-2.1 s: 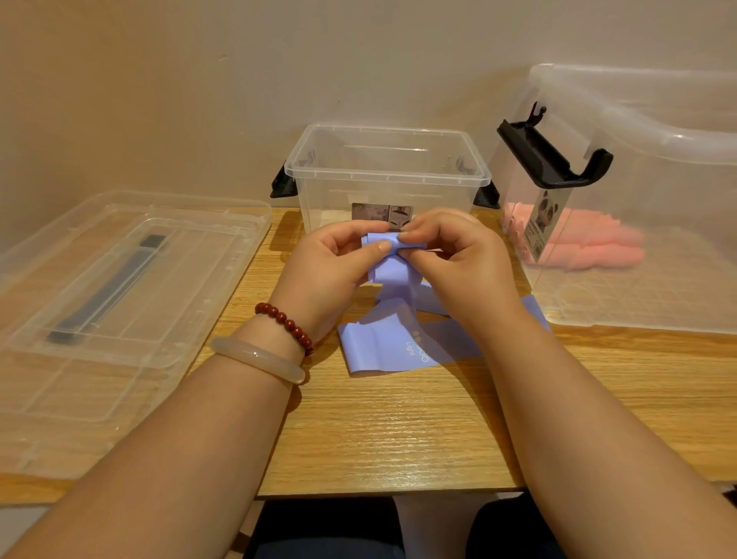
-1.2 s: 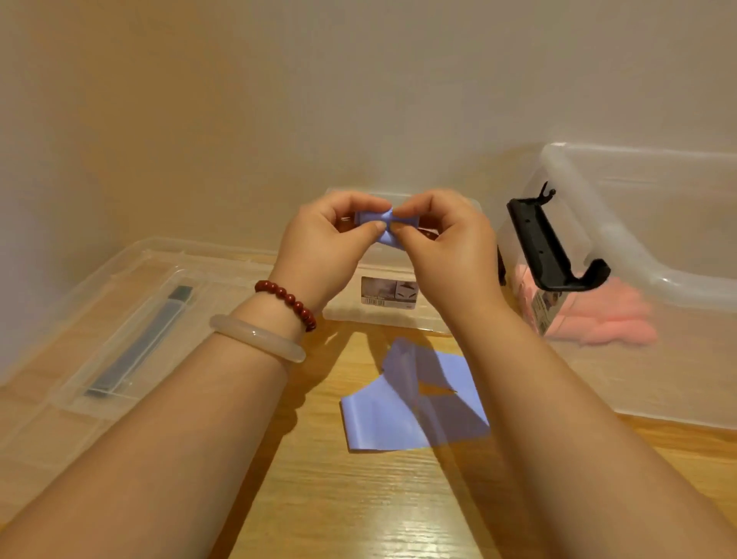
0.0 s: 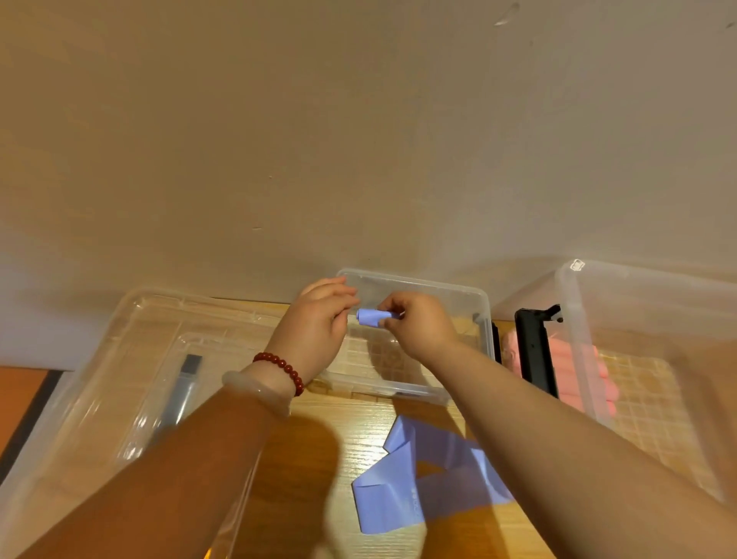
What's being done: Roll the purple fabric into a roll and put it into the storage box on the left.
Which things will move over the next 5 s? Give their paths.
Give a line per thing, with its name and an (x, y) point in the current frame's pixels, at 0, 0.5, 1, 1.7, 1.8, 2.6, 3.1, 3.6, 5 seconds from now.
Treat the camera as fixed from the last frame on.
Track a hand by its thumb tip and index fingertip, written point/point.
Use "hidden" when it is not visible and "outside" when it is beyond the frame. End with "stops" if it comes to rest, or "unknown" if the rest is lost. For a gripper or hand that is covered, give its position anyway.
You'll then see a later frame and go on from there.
purple fabric band: (375, 317) (362, 328) stops
purple fabric band: (424, 478) (424, 478) (424, 478) (424, 478) (424, 478) (424, 478) (390, 489) (400, 531) (401, 484)
left hand: (339, 310)/(354, 299) (333, 307)/(352, 297) (333, 308)/(352, 296) (343, 303)/(357, 292) (350, 301)/(361, 287) (389, 441)/(399, 429) (359, 446)/(364, 446) (388, 519)/(396, 529) (398, 450)/(405, 440)
right hand: (380, 319)/(377, 315) (373, 323)/(367, 321) (376, 319)/(366, 304) (368, 313)/(365, 313) (371, 307)/(369, 311) (422, 454)/(419, 418) (360, 539)/(358, 467) (383, 498)/(405, 512) (422, 444)/(416, 470)

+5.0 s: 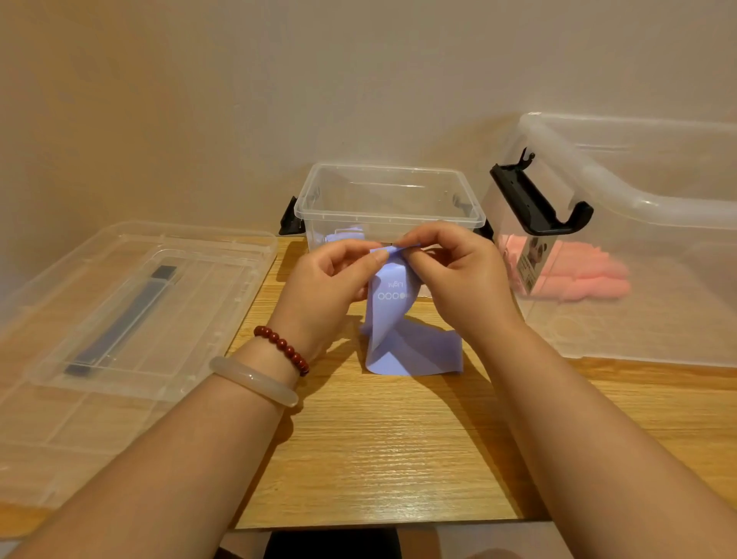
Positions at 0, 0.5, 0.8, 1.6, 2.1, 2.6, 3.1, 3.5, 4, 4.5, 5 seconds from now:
purple fabric band: (391, 313) (386, 316) (389, 317) (394, 307) (376, 313) (384, 318) (383, 323) (381, 329) (384, 325) (379, 323) (385, 322)
left hand: (380, 253)/(387, 244) (373, 259)/(386, 246) (377, 261)/(387, 251) (394, 275)/(390, 247) (393, 220)/(395, 241) (377, 254)/(398, 247) (378, 261)/(393, 250) (378, 261)/(388, 256) (378, 274)/(387, 254) (381, 272)/(388, 255) (383, 278)/(386, 257)
right hand: (406, 246)/(398, 243) (389, 257)/(391, 242) (401, 257)/(392, 250) (403, 243)/(403, 234) (399, 229)/(394, 226) (404, 243)/(395, 241) (398, 260)/(394, 246) (398, 265)/(393, 261) (401, 270)/(393, 258) stops

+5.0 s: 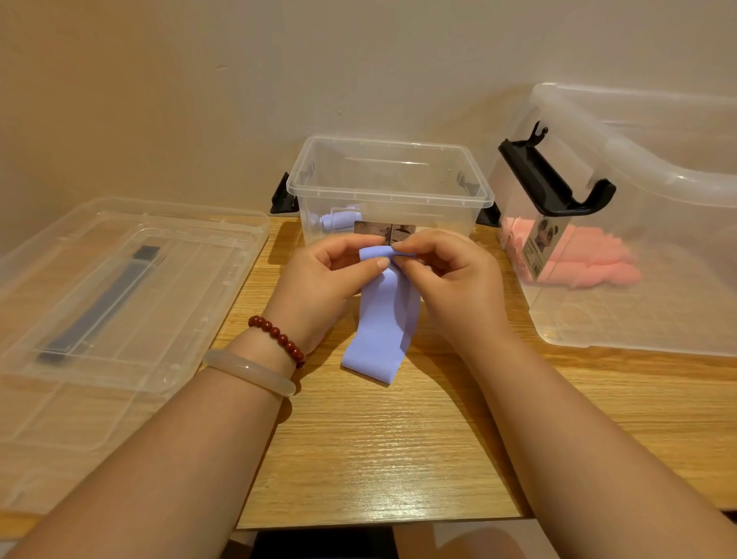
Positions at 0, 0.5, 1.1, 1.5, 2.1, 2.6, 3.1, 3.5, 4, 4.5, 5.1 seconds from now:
purple fabric band: (385, 309) (380, 301) (385, 282) (391, 286) (387, 280) (380, 280) (385, 276) (389, 267) (387, 265) (389, 259) (380, 251)
left hand: (382, 261)/(387, 239) (379, 253)/(384, 221) (380, 251)/(385, 231) (380, 244)/(385, 234) (385, 259)/(400, 254) (376, 251)/(391, 242) (378, 258)/(384, 235) (384, 273)/(384, 236) (378, 253)/(388, 243) (391, 269)/(387, 232) (373, 253)/(380, 229)
right hand: (399, 256)/(396, 243) (389, 255)/(392, 234) (404, 239)/(402, 224) (408, 249)/(406, 248) (406, 253)/(405, 245) (396, 256)/(393, 232) (403, 261)/(394, 256) (402, 256)/(404, 238) (398, 265)/(394, 256) (398, 254)/(405, 237) (396, 261)/(387, 243)

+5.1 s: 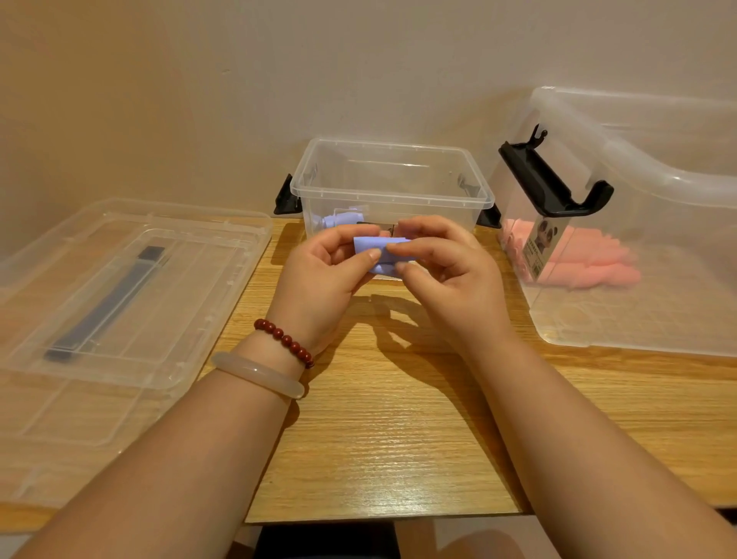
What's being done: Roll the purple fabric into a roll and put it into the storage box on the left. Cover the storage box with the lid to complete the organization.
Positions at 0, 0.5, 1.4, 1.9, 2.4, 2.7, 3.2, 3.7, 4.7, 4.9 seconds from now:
purple fabric band: (381, 251) (400, 210) (369, 89) (381, 178) (370, 205) (365, 208) (368, 205) (370, 201) stops
small clear plastic lid: (132, 302) (132, 302) (132, 302) (132, 302) (132, 302) (132, 302) (132, 302) (132, 302) (161, 319) (178, 326)
left hand: (374, 253)/(381, 230) (395, 215)/(397, 190) (373, 89)/(370, 69) (328, 122)/(345, 123) (319, 161)/(344, 153) (321, 157)/(346, 149) (324, 160)/(346, 155) (324, 154)/(342, 153) (100, 223)/(125, 224) (100, 247)/(132, 230)
right hand: (396, 261)/(388, 243) (415, 210)/(414, 176) (379, 90)/(366, 71) (396, 172)/(385, 174) (384, 196)/(373, 201) (377, 200)/(366, 200) (385, 198)/(371, 191) (377, 196)/(374, 195) (186, 210)/(187, 199) (205, 225)/(195, 198)

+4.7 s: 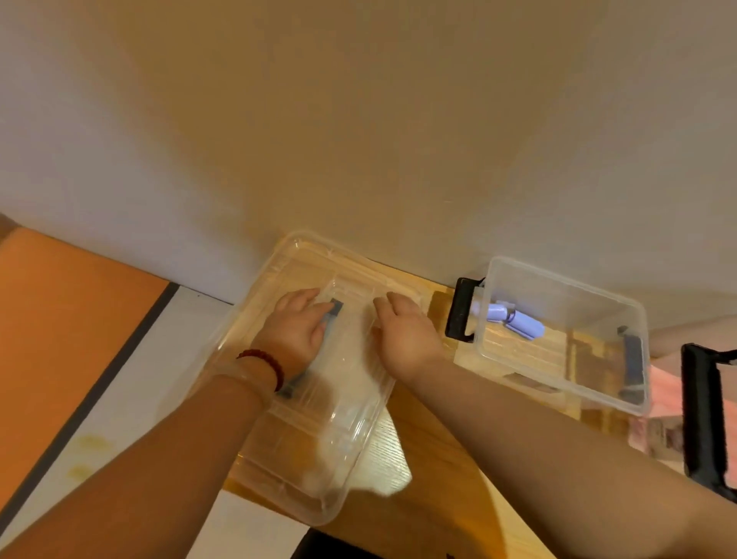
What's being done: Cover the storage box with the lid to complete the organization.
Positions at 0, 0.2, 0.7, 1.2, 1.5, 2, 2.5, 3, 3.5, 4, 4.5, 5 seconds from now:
small clear plastic lid: (330, 355) (338, 358) (353, 315) (555, 303) (555, 319) (545, 329) (558, 333) (559, 333) (550, 332) (516, 322) (514, 319) (530, 324)
left hand: (324, 321)/(330, 302) (315, 325)/(331, 302) (333, 257)/(352, 226) (619, 274)/(686, 233) (631, 385)/(673, 367) (554, 333)/(548, 292) (506, 315)/(473, 270) (504, 313)/(495, 271) (549, 321)/(553, 283) (515, 312)/(520, 277) (518, 313)/(523, 276) (383, 298)/(380, 265)
right hand: (381, 320)/(377, 293) (388, 324)/(381, 286) (410, 282)/(398, 260) (729, 235)/(650, 244) (672, 353)/(639, 313) (619, 354)/(633, 317) (541, 337)/(561, 297) (540, 334)/(561, 294) (601, 332)/(640, 306) (606, 334)/(645, 315) (619, 361)/(638, 306) (442, 293)/(460, 252)

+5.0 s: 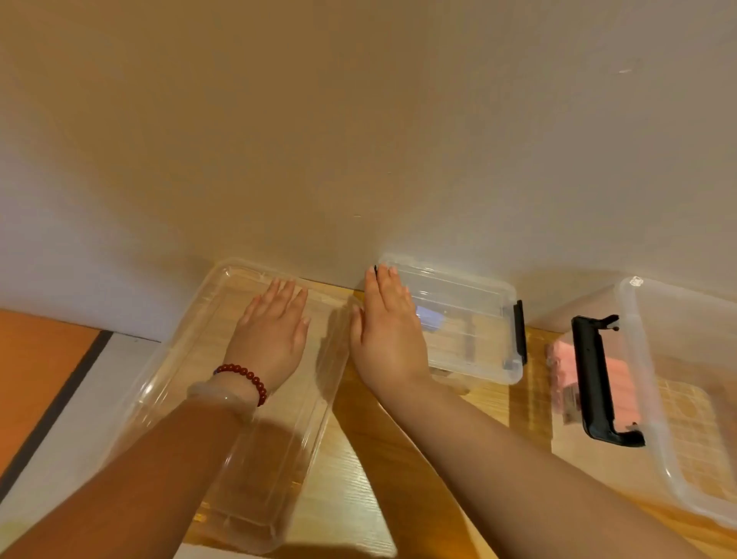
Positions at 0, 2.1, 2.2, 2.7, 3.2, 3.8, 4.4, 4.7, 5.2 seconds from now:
large clear lid with black handle: (236, 392) (221, 368) (225, 364) (307, 328) outside hidden outside outside outside
left hand: (306, 311)/(304, 281) (127, 358)/(144, 308) (126, 359)/(144, 307) (169, 309)/(186, 246) (478, 290)/(654, 157) unknown
right hand: (357, 299)/(371, 259) (310, 335)/(294, 292) (313, 324)/(294, 282) (422, 267)/(407, 216) outside outside outside outside outside

